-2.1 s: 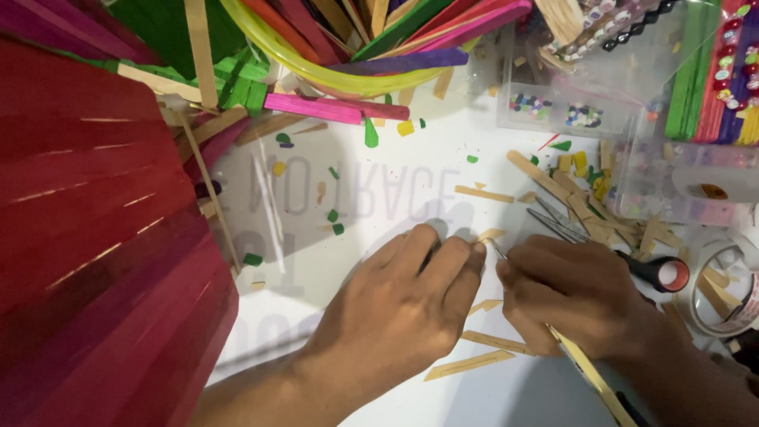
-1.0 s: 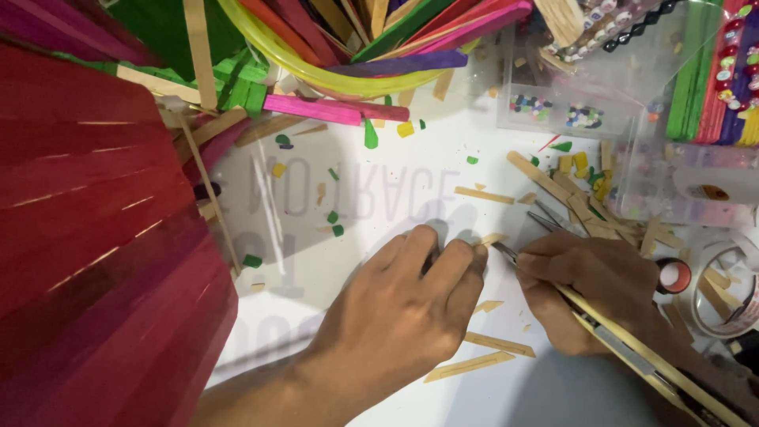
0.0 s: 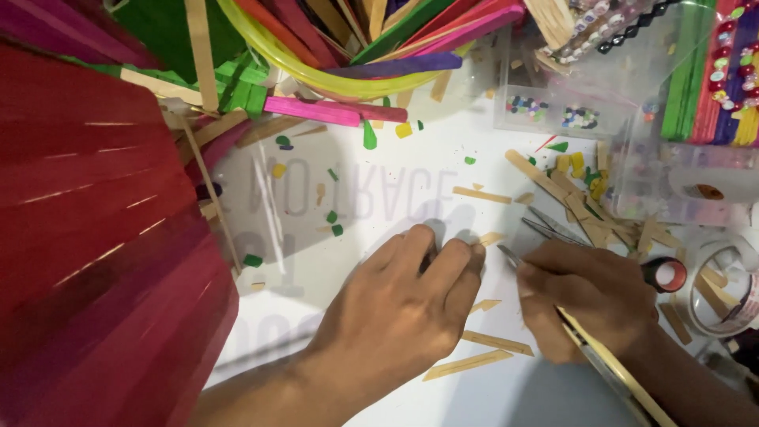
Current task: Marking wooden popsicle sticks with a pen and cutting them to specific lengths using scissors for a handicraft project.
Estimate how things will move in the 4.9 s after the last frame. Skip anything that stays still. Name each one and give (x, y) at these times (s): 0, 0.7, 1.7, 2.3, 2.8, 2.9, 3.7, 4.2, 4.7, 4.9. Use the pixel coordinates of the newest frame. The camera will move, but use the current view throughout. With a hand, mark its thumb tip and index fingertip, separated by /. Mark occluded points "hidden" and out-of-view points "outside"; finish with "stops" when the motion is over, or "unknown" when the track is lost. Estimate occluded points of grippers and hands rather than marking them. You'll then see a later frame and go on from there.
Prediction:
yellow utility knife: (584, 340) (568, 343) (561, 276) (536, 275) stops
black-handled scissors: (581, 243) (581, 243) (581, 243) (581, 243) (581, 243) (581, 243) (630, 283) (654, 313) (594, 347) (599, 351)
plain wooden popsicle stick with angled tip: (489, 240) (490, 238) (524, 320) (589, 360) (557, 364) (557, 364) (524, 281) (526, 271) (521, 296) (518, 296)
left hand: (456, 264)/(473, 242) (460, 263)/(469, 250) (480, 335)/(483, 325) (600, 373)/(584, 354) (568, 356)/(552, 355) (564, 354)/(549, 351) (525, 290)/(526, 248) (512, 288)/(524, 259) (530, 306)/(533, 291) (533, 304)/(534, 291)
right hand: (532, 275)/(515, 272) (513, 263)/(531, 293) (578, 325)/(574, 265) (589, 349)/(591, 346) (559, 354)/(561, 356) (560, 353)/(558, 356) (642, 323)/(631, 285) (621, 377)/(625, 275) (570, 404)/(549, 326) (580, 405)/(542, 326)

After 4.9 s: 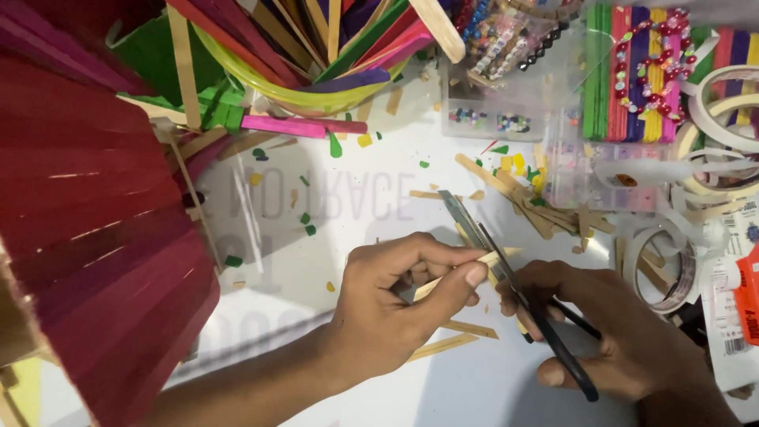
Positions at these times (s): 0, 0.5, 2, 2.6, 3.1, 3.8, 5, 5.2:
black-handled scissors: (524, 299) (517, 298) (533, 314) (560, 255) (542, 253) (622, 238) (653, 237) (572, 271)
plain wooden popsicle stick with angled tip: (467, 269) (473, 264) (471, 254) (460, 247) (472, 264) (498, 267) (523, 242) (461, 194)
left hand: (479, 274)/(480, 264) (477, 270)/(478, 265) (466, 263)/(468, 251) (460, 252)/(447, 239) (477, 263)/(457, 263) (487, 305)/(504, 266) (465, 263)/(468, 270) (426, 224)/(422, 236)
right hand: (532, 366)/(503, 307) (527, 370)/(503, 305) (551, 380)/(505, 305) (536, 308)/(542, 249) (492, 304)/(520, 276) (534, 288)/(573, 258) (560, 262)/(599, 234) (522, 318)/(547, 259)

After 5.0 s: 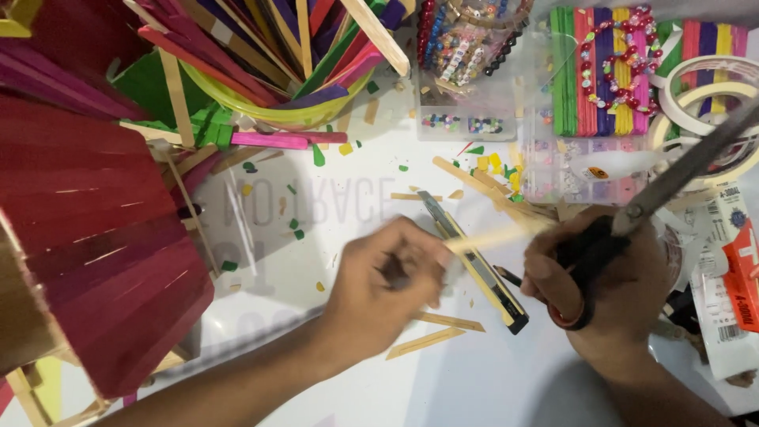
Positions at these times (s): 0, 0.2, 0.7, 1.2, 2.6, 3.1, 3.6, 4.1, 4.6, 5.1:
black-handled scissors: (621, 228) (552, 266) (493, 307) (498, 316) (495, 318) (497, 319) (506, 323) (645, 250) (610, 273) (623, 272)
plain wooden popsicle stick with angled tip: (492, 238) (428, 196) (506, 249) (517, 256) (516, 261) (516, 261) (512, 254) (533, 272) (512, 300) (512, 302)
left hand: (439, 261)/(442, 267) (397, 225)/(395, 237) (454, 279)/(442, 289) (471, 288)/(447, 305) (475, 294)/(457, 312) (473, 291)/(452, 308) (461, 284)/(449, 301) (481, 302)/(473, 309) (498, 315)/(493, 315) (492, 322)/(489, 320)
right hand: (534, 256)/(570, 228) (506, 313)/(525, 254) (487, 408)/(491, 337) (518, 416)/(491, 347) (520, 404)/(506, 360) (507, 410)/(506, 357) (525, 409)/(497, 340) (546, 283)/(578, 261) (520, 311)/(545, 289) (522, 312)/(554, 296)

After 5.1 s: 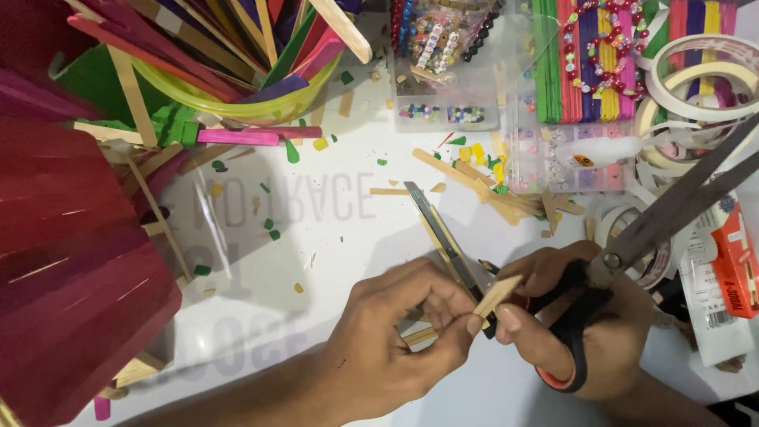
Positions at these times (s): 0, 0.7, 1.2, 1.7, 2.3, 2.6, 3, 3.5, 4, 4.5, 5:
black-handled scissors: (607, 264) (575, 253) (581, 255) (586, 275) (568, 296) (558, 324) (576, 259) (562, 264) (546, 306) (567, 253) (546, 244)
plain wooden popsicle stick with angled tip: (493, 299) (475, 302) (480, 292) (475, 290) (471, 298) (465, 294) (477, 301) (479, 303) (462, 286) (483, 306) (482, 317)
left hand: (473, 320)/(469, 319) (467, 299)/(467, 305) (469, 301)/(466, 305) (468, 312)/(464, 301) (471, 306)/(461, 309) (465, 301)/(451, 313) (467, 299)/(465, 301) (468, 305)/(467, 303) (461, 298)/(459, 298) (475, 308)/(471, 303) (473, 313)/(469, 309)
right hand: (504, 308)/(537, 291) (488, 303)/(521, 288) (485, 305)/(524, 288) (484, 302)/(526, 297) (477, 317)/(512, 304) (473, 319)/(505, 314) (485, 306)/(523, 291) (484, 307)/(514, 291) (468, 295)/(504, 318) (490, 305)/(522, 296) (486, 313)/(518, 293)

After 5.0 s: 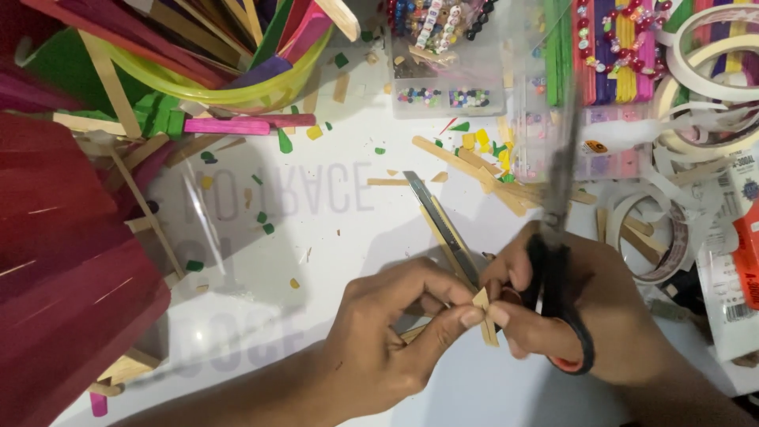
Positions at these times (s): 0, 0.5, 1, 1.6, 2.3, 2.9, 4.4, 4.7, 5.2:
black-handled scissors: (554, 237) (571, 253) (562, 308) (601, 220) (528, 284) (526, 297) (502, 296) (495, 300) (493, 298)
plain wooden popsicle stick with angled tip: (485, 316) (483, 300) (463, 288) (452, 274) (424, 254) (436, 271) (429, 270) (434, 273) (437, 275)
left hand: (475, 312)/(471, 308) (476, 302)/(465, 306) (461, 293)/(445, 311) (443, 265)/(433, 269) (420, 265)/(418, 241) (432, 277)/(441, 258) (430, 274)/(437, 254) (433, 279)/(439, 263) (435, 281)/(443, 263)
right hand: (489, 311)/(524, 289) (489, 300)/(519, 291) (473, 300)/(512, 305) (555, 254)/(542, 247) (515, 366)/(522, 280) (526, 394)/(505, 295) (506, 394)/(490, 294) (511, 412)/(488, 309) (504, 417)/(492, 309)

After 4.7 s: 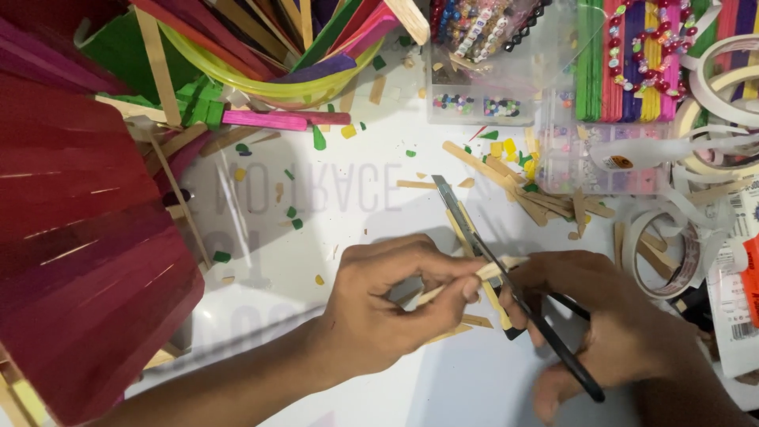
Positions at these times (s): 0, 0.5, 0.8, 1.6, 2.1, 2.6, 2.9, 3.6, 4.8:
black-handled scissors: (524, 306) (523, 304) (520, 306) (514, 300) (511, 298) (515, 308) (515, 308) (579, 330) (541, 297)
plain wooden popsicle stick with angled tip: (474, 276) (477, 278) (476, 266) (479, 272) (480, 273) (485, 278) (485, 279) (450, 251) (450, 250)
left hand: (473, 282)/(480, 267) (475, 284)/(483, 267) (466, 274)/(472, 253) (473, 280)/(473, 265) (474, 282)/(476, 267) (477, 287)/(478, 273) (477, 287)/(479, 273) (448, 261)/(447, 243) (442, 260)/(440, 246)
right hand: (541, 416)/(514, 314) (535, 421)/(520, 315) (514, 425)/(503, 304) (499, 414)/(497, 303) (498, 414)/(497, 302) outside/(501, 322) outside/(503, 319) (549, 406)/(528, 292) (525, 360)/(517, 284)

